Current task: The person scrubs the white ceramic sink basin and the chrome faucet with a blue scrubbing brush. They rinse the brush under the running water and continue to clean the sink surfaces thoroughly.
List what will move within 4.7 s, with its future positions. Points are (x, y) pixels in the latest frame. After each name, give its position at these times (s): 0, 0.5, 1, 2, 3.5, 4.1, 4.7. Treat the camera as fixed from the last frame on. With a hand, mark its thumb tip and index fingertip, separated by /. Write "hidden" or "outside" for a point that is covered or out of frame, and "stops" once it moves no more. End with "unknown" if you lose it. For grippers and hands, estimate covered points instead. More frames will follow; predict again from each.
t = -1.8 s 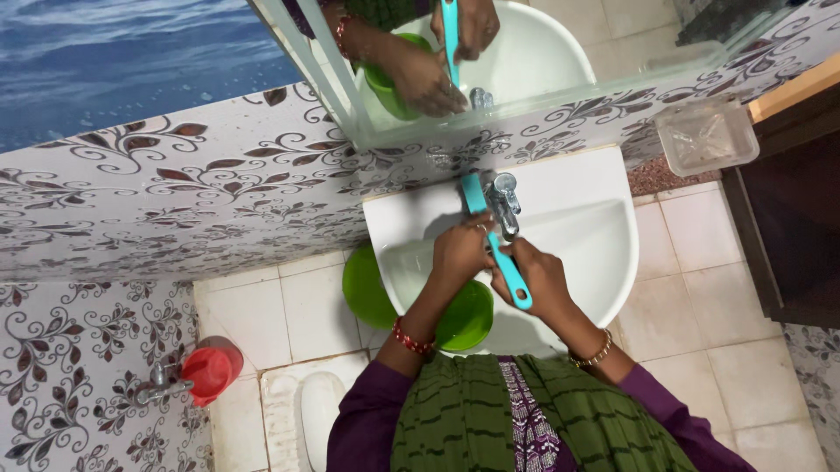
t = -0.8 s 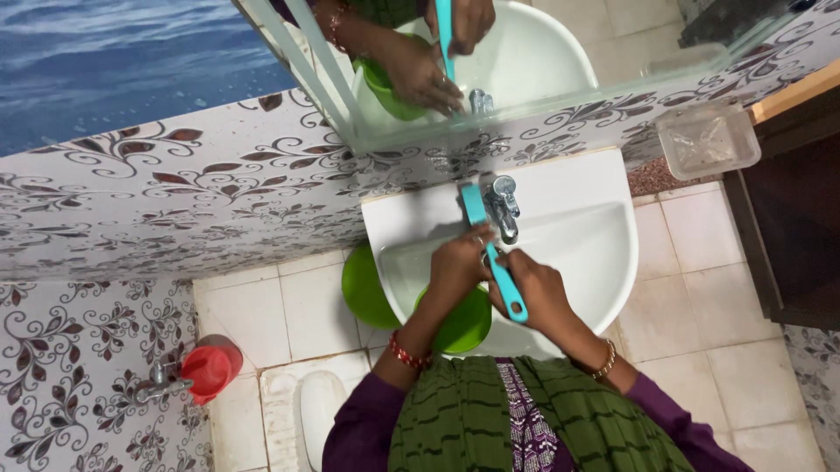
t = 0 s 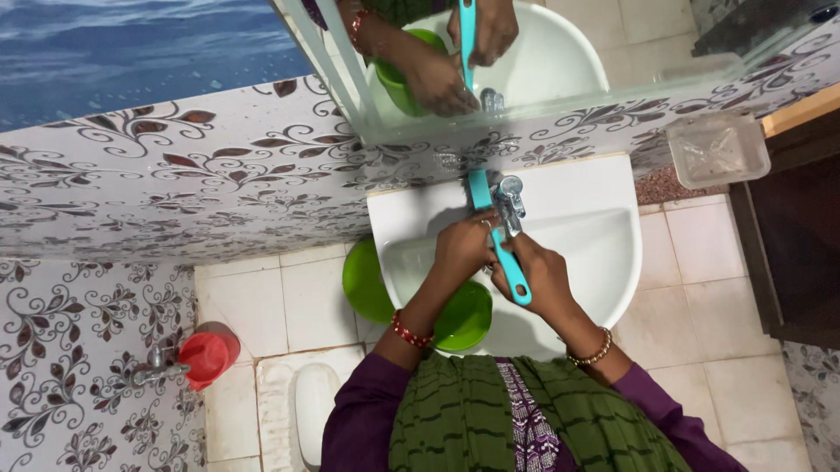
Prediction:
turquoise scrubbing brush: (496, 240) (493, 241) (498, 249) (501, 273) (496, 246) stops
left hand: (499, 256)/(498, 220) (498, 262)/(496, 224) (501, 270)/(501, 234) (497, 293)/(499, 257) (501, 269)/(498, 228) stops
right hand: (497, 268)/(507, 247) (491, 272)/(502, 249) (497, 281)/(510, 261) (503, 305)/(513, 283) (497, 277)/(511, 254) (495, 278)/(509, 256) (495, 270)/(509, 252)

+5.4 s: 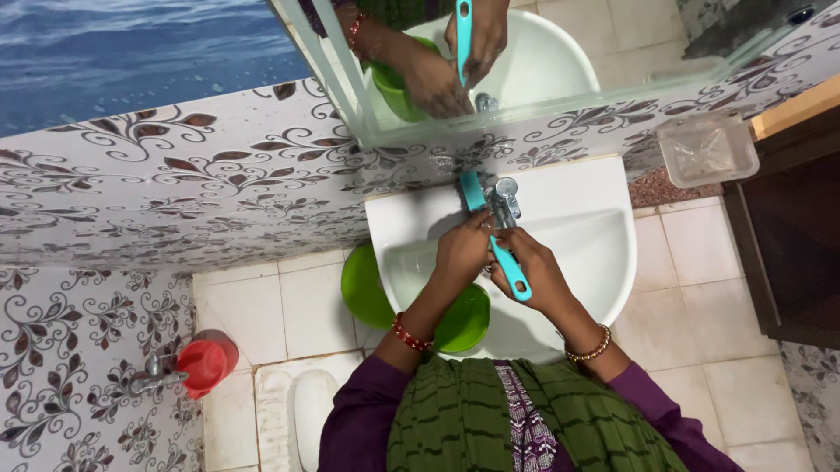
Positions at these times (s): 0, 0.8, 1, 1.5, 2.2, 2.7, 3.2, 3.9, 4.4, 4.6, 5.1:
turquoise scrubbing brush: (492, 237) (503, 265) (502, 268) (501, 267) (495, 255) (503, 272) (500, 272) (498, 271) (497, 264) (492, 246) (496, 269)
left hand: (492, 256)/(492, 219) (503, 270)/(505, 237) (502, 271)/(505, 248) (500, 269)/(504, 248) (497, 268)/(505, 221) (508, 290)/(517, 225) (499, 294)/(518, 253) (494, 287)/(501, 259) (495, 277)/(501, 255) (489, 261)/(494, 236) (492, 280)/(499, 260)
right hand: (493, 267)/(499, 241) (508, 298)/(503, 266) (506, 298)/(503, 267) (506, 301)/(504, 271) (498, 284)/(494, 253) (508, 304)/(507, 277) (505, 308)/(505, 278) (500, 301)/(500, 276) (499, 296)/(500, 270) (490, 273)/(493, 248) (496, 298)/(497, 271)

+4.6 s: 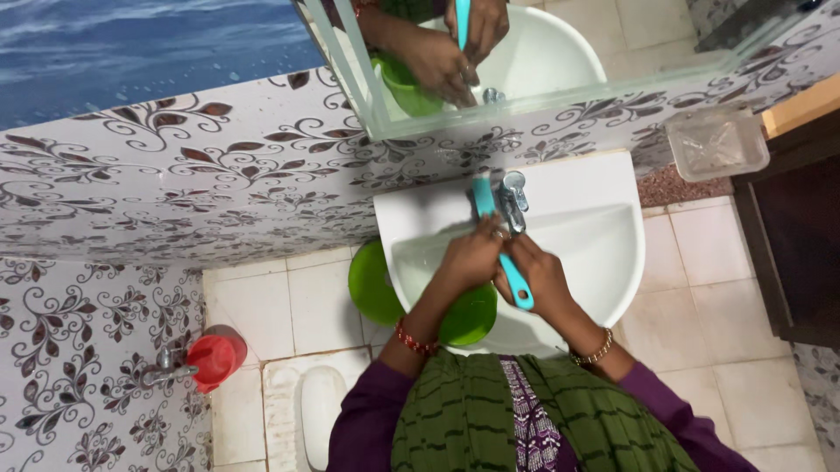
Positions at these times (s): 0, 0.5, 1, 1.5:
turquoise scrubbing brush: (500, 245) (505, 268) (510, 282) (502, 259)
left hand: (497, 260)/(502, 235) (500, 279)/(507, 259) (503, 294)/(513, 268) (496, 261)/(502, 242)
right hand: (498, 272)/(501, 247) (505, 297)/(506, 270) (512, 312)/(512, 287) (505, 290)/(507, 260)

